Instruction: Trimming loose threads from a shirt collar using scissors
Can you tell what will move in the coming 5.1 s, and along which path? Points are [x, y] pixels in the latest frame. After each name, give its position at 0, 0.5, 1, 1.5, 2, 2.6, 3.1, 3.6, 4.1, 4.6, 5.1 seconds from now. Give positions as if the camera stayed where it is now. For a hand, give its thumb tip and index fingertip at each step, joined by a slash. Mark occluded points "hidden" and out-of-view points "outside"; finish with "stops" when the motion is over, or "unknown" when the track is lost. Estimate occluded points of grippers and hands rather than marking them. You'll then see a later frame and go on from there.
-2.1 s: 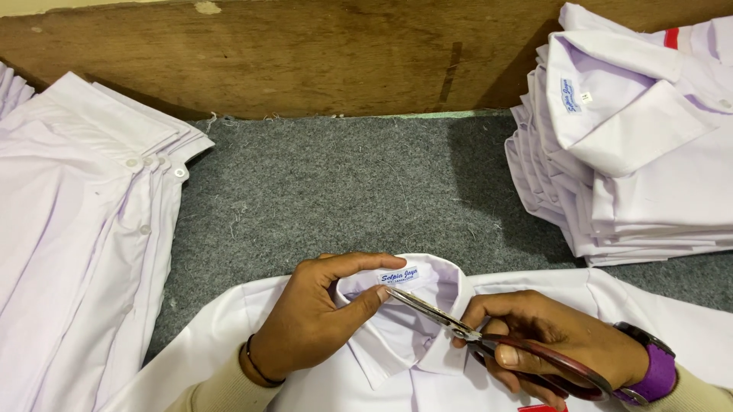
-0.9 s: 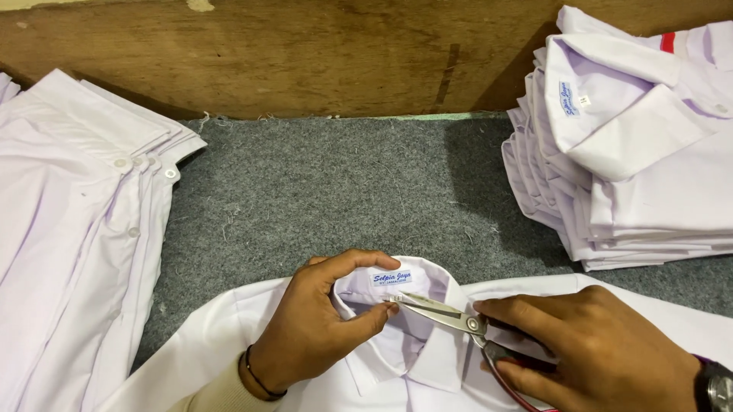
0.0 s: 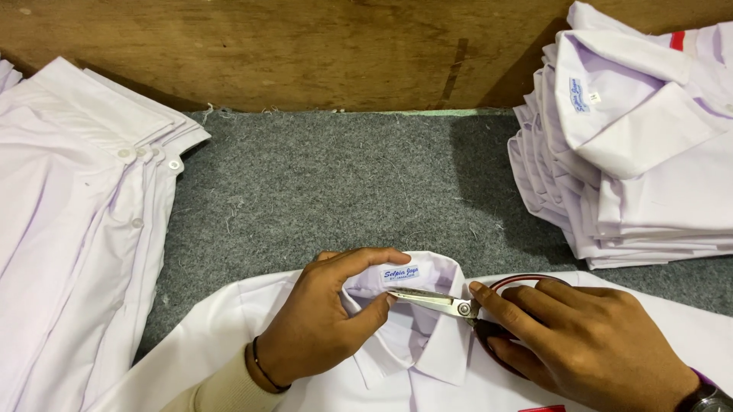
red-handled metal scissors: [473, 311] [472, 313] [471, 313] [470, 314] [473, 311] [474, 312] [476, 311] [465, 335] [465, 343] stops
left hand: [391, 299]/[408, 261] [391, 299]/[406, 261] [393, 301]/[404, 264] [390, 300]/[406, 266] [393, 299]/[405, 263] [395, 294]/[400, 257] [395, 291]/[400, 249] [394, 294]/[402, 247] [394, 294]/[406, 250] [402, 298]/[403, 258] [404, 289]/[399, 259]
right hand: [486, 338]/[473, 290] [484, 339]/[471, 286] [482, 339]/[473, 287] [481, 339]/[473, 288] [483, 337]/[475, 286] [487, 339]/[477, 288] [489, 335]/[481, 286] [477, 364]/[477, 314] [471, 383]/[481, 334] [471, 382]/[480, 332] [466, 384]/[481, 345]

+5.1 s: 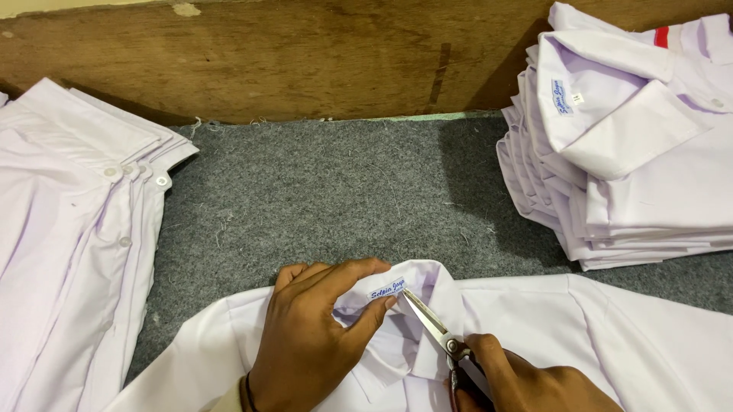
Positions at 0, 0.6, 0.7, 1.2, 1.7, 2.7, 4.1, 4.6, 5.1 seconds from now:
left hand: [391, 300]/[385, 270] [386, 294]/[382, 271] [385, 294]/[382, 271] [378, 296]/[380, 272] [384, 294]/[383, 268] [377, 291]/[380, 285] [378, 306]/[382, 280] [381, 295]/[384, 287] [379, 293]/[379, 280]
right hand: [462, 392]/[476, 351] [461, 393]/[473, 351] [461, 394]/[473, 352] [462, 391]/[474, 349] [457, 389]/[462, 344] [460, 387]/[456, 336] [474, 383]/[473, 332] [477, 377]/[470, 329] [474, 375]/[474, 327]

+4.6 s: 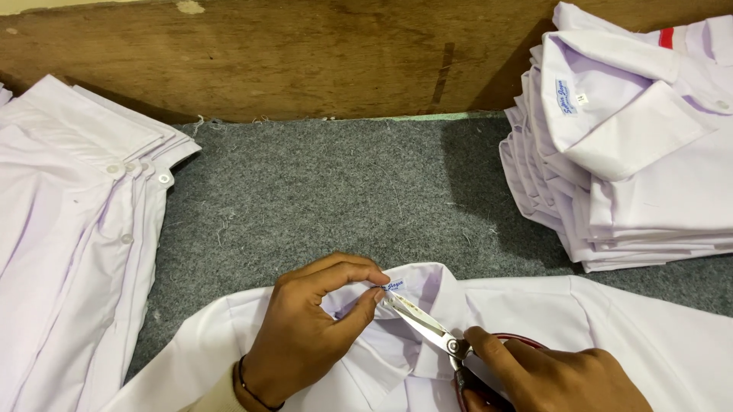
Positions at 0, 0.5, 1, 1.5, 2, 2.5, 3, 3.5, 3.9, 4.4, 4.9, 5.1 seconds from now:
red-handled metal scissors: [460, 351] [461, 348] [461, 347] [467, 329] [491, 255] [426, 198] [426, 211] stops
white collared shirt with red flag patch: [407, 374] [408, 374] [410, 374] [409, 375] [411, 383] [402, 394] [400, 389] [400, 382] [402, 383] [400, 378] stops
left hand: [383, 293]/[387, 284] [381, 290]/[382, 277] [370, 296]/[385, 268] [362, 295]/[383, 263] [379, 299]/[382, 271] [379, 303]/[388, 287] [376, 297]/[381, 280] [353, 285]/[372, 269] [363, 286]/[364, 269] [352, 280]/[358, 262] [349, 332]/[362, 316] [346, 323]/[353, 328]
right hand: [478, 377]/[472, 328] [476, 375]/[476, 326] [474, 374]/[476, 325] [476, 364]/[477, 313] [492, 298]/[503, 251] [434, 219]/[429, 198] [391, 295]/[390, 279] [415, 277]/[397, 269] [416, 276]/[407, 266] [426, 274]/[410, 259] [465, 307]/[425, 290] [453, 324]/[448, 313]

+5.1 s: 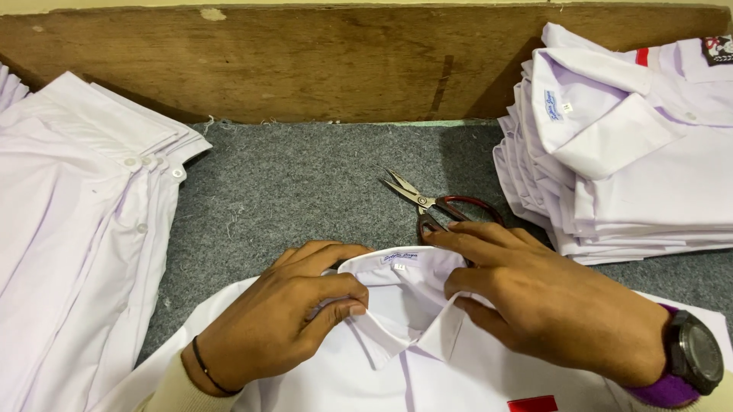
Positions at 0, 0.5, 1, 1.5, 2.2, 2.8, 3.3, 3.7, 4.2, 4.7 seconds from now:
white collared shirt with red flag patch: [410, 356] [414, 351] [410, 359] [417, 346] [423, 347] [424, 343] [419, 345] [418, 346] [424, 348] [421, 357]
left hand: [359, 307]/[365, 313] [368, 299]/[363, 298] [371, 293]/[367, 287] [398, 312]/[365, 227] [406, 333]/[372, 215] [400, 330]/[388, 224] [399, 331]/[394, 228] [398, 328]/[394, 229] [401, 345]/[399, 237] [407, 348]/[415, 256]
right hand: [456, 311]/[451, 302] [454, 312]/[464, 295] [395, 338]/[416, 325] [415, 296]/[438, 311] [413, 291]/[440, 320] [438, 316]/[424, 307] [419, 322]/[428, 317] [421, 315]/[429, 314] [419, 311]/[430, 311] [412, 327]/[422, 323]

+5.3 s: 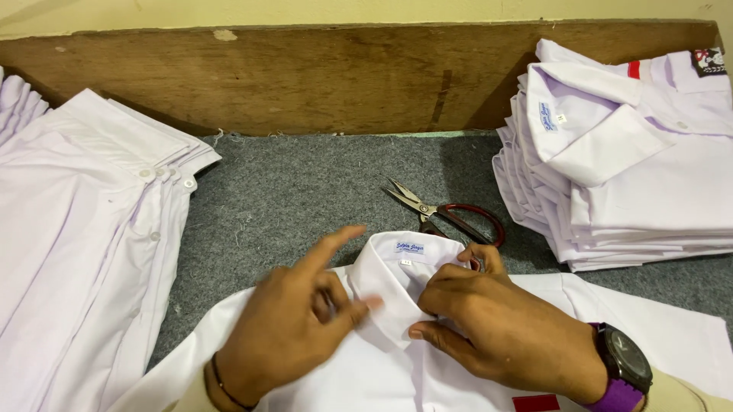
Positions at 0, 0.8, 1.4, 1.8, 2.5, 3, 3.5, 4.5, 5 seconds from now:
left hand: [378, 310]/[368, 231] [374, 285]/[378, 250] [366, 280]/[375, 273] [369, 289]/[373, 253] [377, 305]/[374, 255] [339, 290]/[364, 251] [336, 257]/[349, 249] [354, 288]/[382, 260] [374, 299]/[383, 261]
right hand: [410, 335]/[434, 337] [435, 264]/[428, 251] [440, 259]/[435, 254] [441, 257]/[439, 254] [444, 253]/[438, 247] [476, 274]/[451, 274] [472, 239]/[472, 255] [463, 237]/[445, 203] [461, 234]/[446, 202]

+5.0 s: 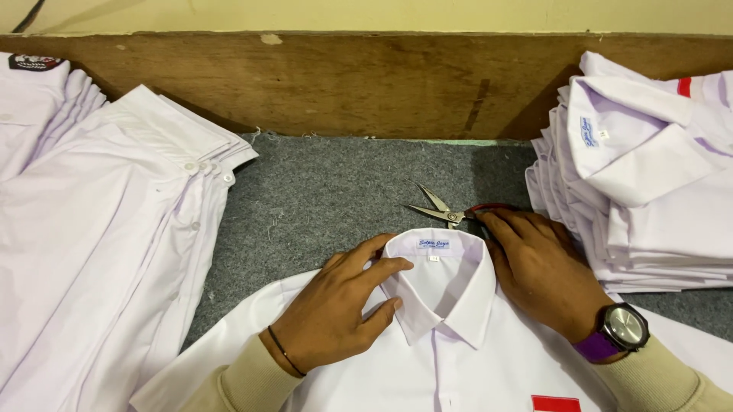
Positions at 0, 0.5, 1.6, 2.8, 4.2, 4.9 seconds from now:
left hand: [397, 302]/[409, 266] [396, 301]/[410, 265] [396, 299]/[409, 264] [419, 350]/[422, 287] [415, 334]/[427, 305] [419, 328]/[434, 303]
right hand: [488, 244]/[475, 211] [488, 244]/[473, 212] [489, 246]/[475, 212] [448, 314]/[443, 305] [446, 326]/[451, 309] [495, 239]/[480, 214]

